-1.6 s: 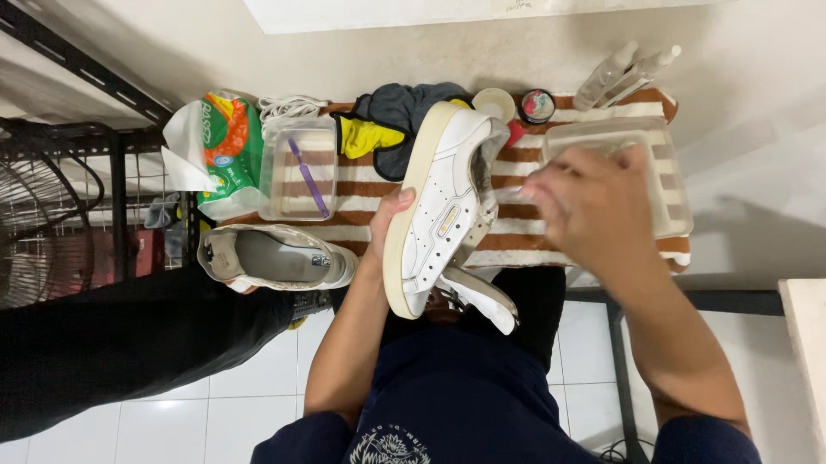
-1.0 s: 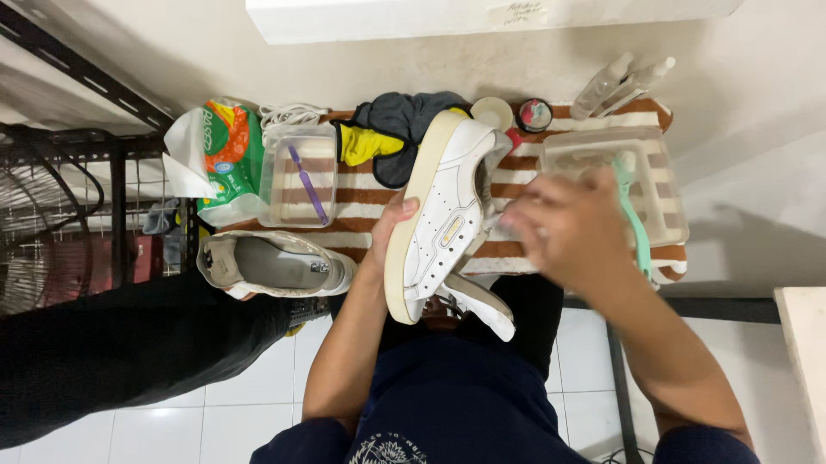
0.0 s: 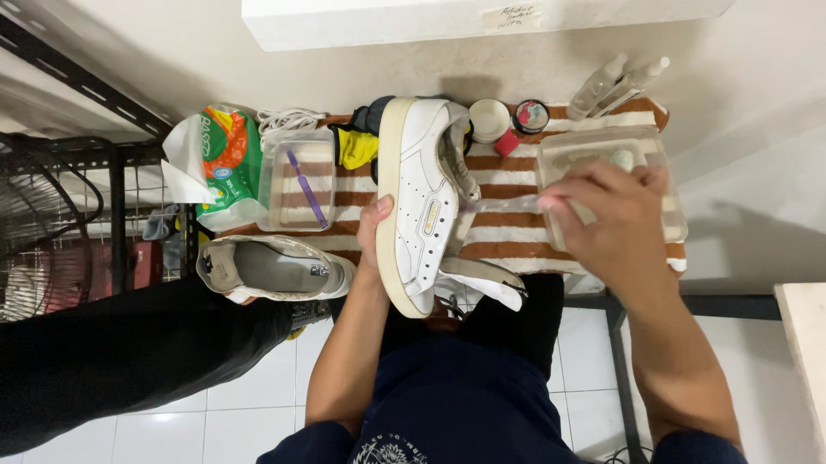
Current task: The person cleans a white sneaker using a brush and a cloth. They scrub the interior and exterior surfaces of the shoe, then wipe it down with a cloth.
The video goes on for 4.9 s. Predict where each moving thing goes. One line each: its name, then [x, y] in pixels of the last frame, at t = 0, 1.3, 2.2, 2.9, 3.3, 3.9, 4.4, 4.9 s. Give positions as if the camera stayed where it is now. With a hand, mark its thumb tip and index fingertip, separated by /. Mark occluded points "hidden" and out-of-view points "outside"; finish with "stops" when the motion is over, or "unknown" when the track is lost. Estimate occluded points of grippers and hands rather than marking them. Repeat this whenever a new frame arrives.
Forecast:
white sneaker: [423, 209] [423, 205] [430, 220] [425, 219] [431, 223] [434, 227] [425, 225] [401, 227]
clear and red toothbrush: [521, 204] [529, 194] [493, 218] [528, 178] [521, 201] [543, 152] [604, 149] [630, 196]
left hand: [393, 198]/[422, 171] [389, 195]/[417, 164] [398, 187]/[437, 183] [395, 184]/[434, 184] [405, 184]/[445, 186] [408, 184]/[440, 186] [398, 191]/[432, 181] [398, 195]/[426, 185]
right hand: [543, 198]/[546, 203] [554, 191]/[558, 194] [490, 218]/[505, 218] [546, 175]/[551, 174] [526, 196]/[530, 198] [566, 151]/[570, 153] [619, 133]/[618, 135] [648, 198]/[637, 201]

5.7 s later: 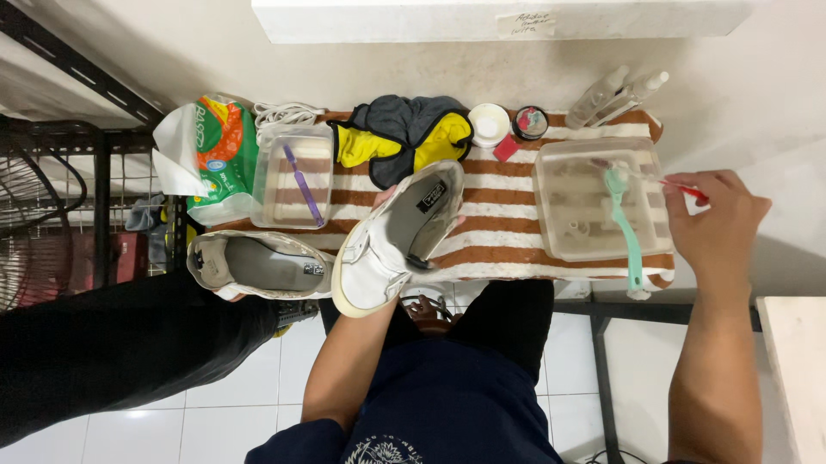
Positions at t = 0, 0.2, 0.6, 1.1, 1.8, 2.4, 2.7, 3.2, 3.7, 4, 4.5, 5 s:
white sneaker: [398, 240] [411, 240] [422, 248] [412, 254] [412, 251] [412, 254] [410, 252] [398, 248] [417, 254] [415, 255] [409, 256] [405, 258]
clear and red toothbrush: [653, 179] [566, 186] [500, 207] [500, 212] [492, 243] [507, 209] [506, 208] [504, 207] [496, 204] [495, 205] [514, 194] [531, 186]
left hand: [412, 190]/[438, 175] [420, 194]/[445, 178] [426, 185]/[450, 166] [422, 178]/[443, 157] [418, 179]/[438, 160] [427, 177]/[442, 158] [416, 175]/[432, 152] [403, 171]/[427, 147] [412, 174]/[440, 154] [418, 176]/[447, 159] [422, 186]/[453, 172] [427, 192]/[463, 180]
right hand: [670, 190]/[666, 184] [602, 187]/[590, 185] [511, 214]/[495, 205] [503, 232]/[515, 235] [502, 257]/[489, 252] [514, 226]/[504, 222] [517, 229]/[504, 225] [528, 220]/[514, 212] [518, 221]/[493, 210] [519, 221]/[493, 212] [555, 211]/[525, 199] [582, 191]/[550, 189]

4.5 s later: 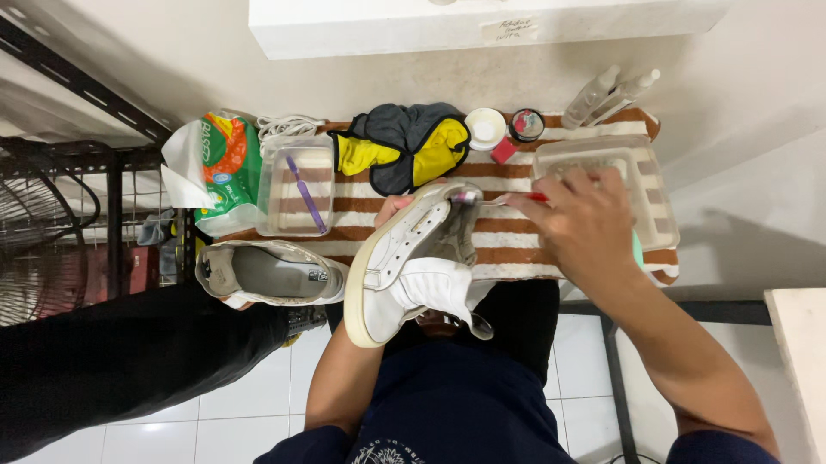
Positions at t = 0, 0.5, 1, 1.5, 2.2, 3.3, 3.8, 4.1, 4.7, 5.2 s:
white sneaker: [409, 263] [405, 265] [412, 270] [405, 274] [399, 268] [370, 255] [398, 249] [397, 246] [404, 257] [400, 263]
clear and red toothbrush: [508, 198] [524, 190] [524, 189] [524, 200] [527, 189] [637, 191] [516, 195] [508, 204] [513, 193] [517, 190]
left hand: [419, 195]/[449, 180] [424, 200]/[459, 188] [438, 206]/[476, 198] [428, 211]/[465, 207] [419, 206]/[448, 192] [419, 196]/[440, 183] [436, 203]/[454, 193] [430, 207]/[446, 198] [431, 211]/[445, 202] [426, 218]/[440, 211]
right hand: [549, 214]/[519, 203] [573, 193]/[542, 193] [566, 190]/[539, 196] [573, 194]/[536, 203] [563, 187]/[548, 183] [663, 191]/[649, 197] [536, 179]/[487, 189] [514, 200]/[510, 207] [536, 186]/[515, 196] [563, 176]/[519, 189]

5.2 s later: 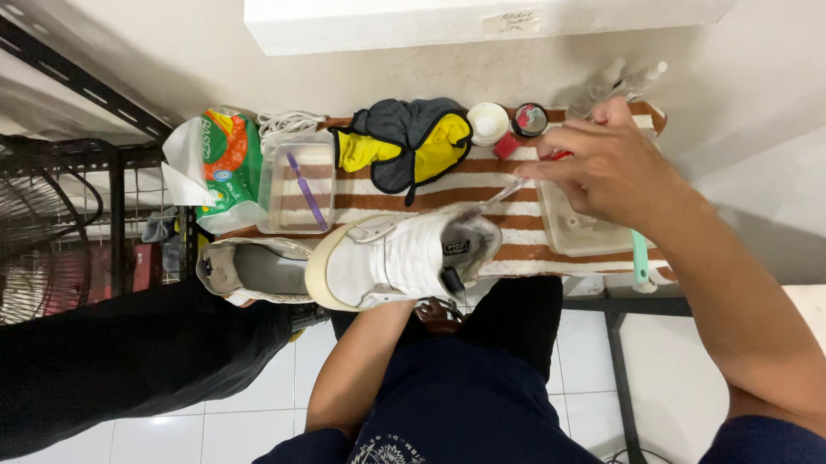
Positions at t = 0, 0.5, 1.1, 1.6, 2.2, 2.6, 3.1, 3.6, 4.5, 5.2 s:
white sneaker: [400, 258] [432, 256] [414, 285] [396, 263] [399, 264] [398, 263] [379, 264] [395, 272] [389, 283] [396, 278]
clear and red toothbrush: [519, 183] [515, 208] [506, 217] [488, 222] [486, 208] [493, 216] [496, 215] [489, 210] [488, 257] [482, 211]
left hand: [427, 212]/[441, 204] [426, 207]/[439, 202] [453, 223]/[422, 214] [409, 217]/[408, 196] [412, 214]/[413, 194] [408, 204]/[413, 185] [398, 209]/[405, 191] [405, 210]/[415, 193] [402, 230]/[402, 204] [415, 216]/[425, 195]
right hand: [566, 168]/[522, 182] [538, 201]/[523, 204] [540, 242]/[528, 228] [509, 251]/[497, 237] [530, 212]/[517, 208] [528, 240]/[525, 235] [538, 229]/[525, 212] [523, 233]/[501, 214] [510, 267]/[509, 266] [513, 229]/[490, 208]

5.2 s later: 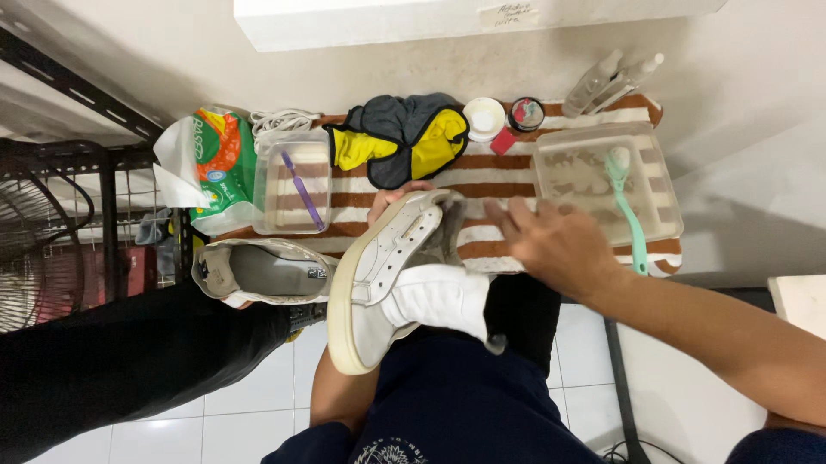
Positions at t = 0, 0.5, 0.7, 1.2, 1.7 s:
white sneaker: [398, 278] [377, 268] [391, 261] [382, 261] [380, 268]
clear and red toothbrush: [483, 209] [502, 212] [495, 202] [491, 207] [502, 205]
left hand: [416, 215]/[425, 194] [418, 195]/[447, 192] [423, 200]/[449, 195] [418, 209]/[434, 197] [418, 224]/[426, 201]
right hand: [515, 227]/[491, 206] [550, 209]/[519, 194] [539, 199]/[516, 193] [519, 208]/[520, 201] [557, 206]/[536, 196]

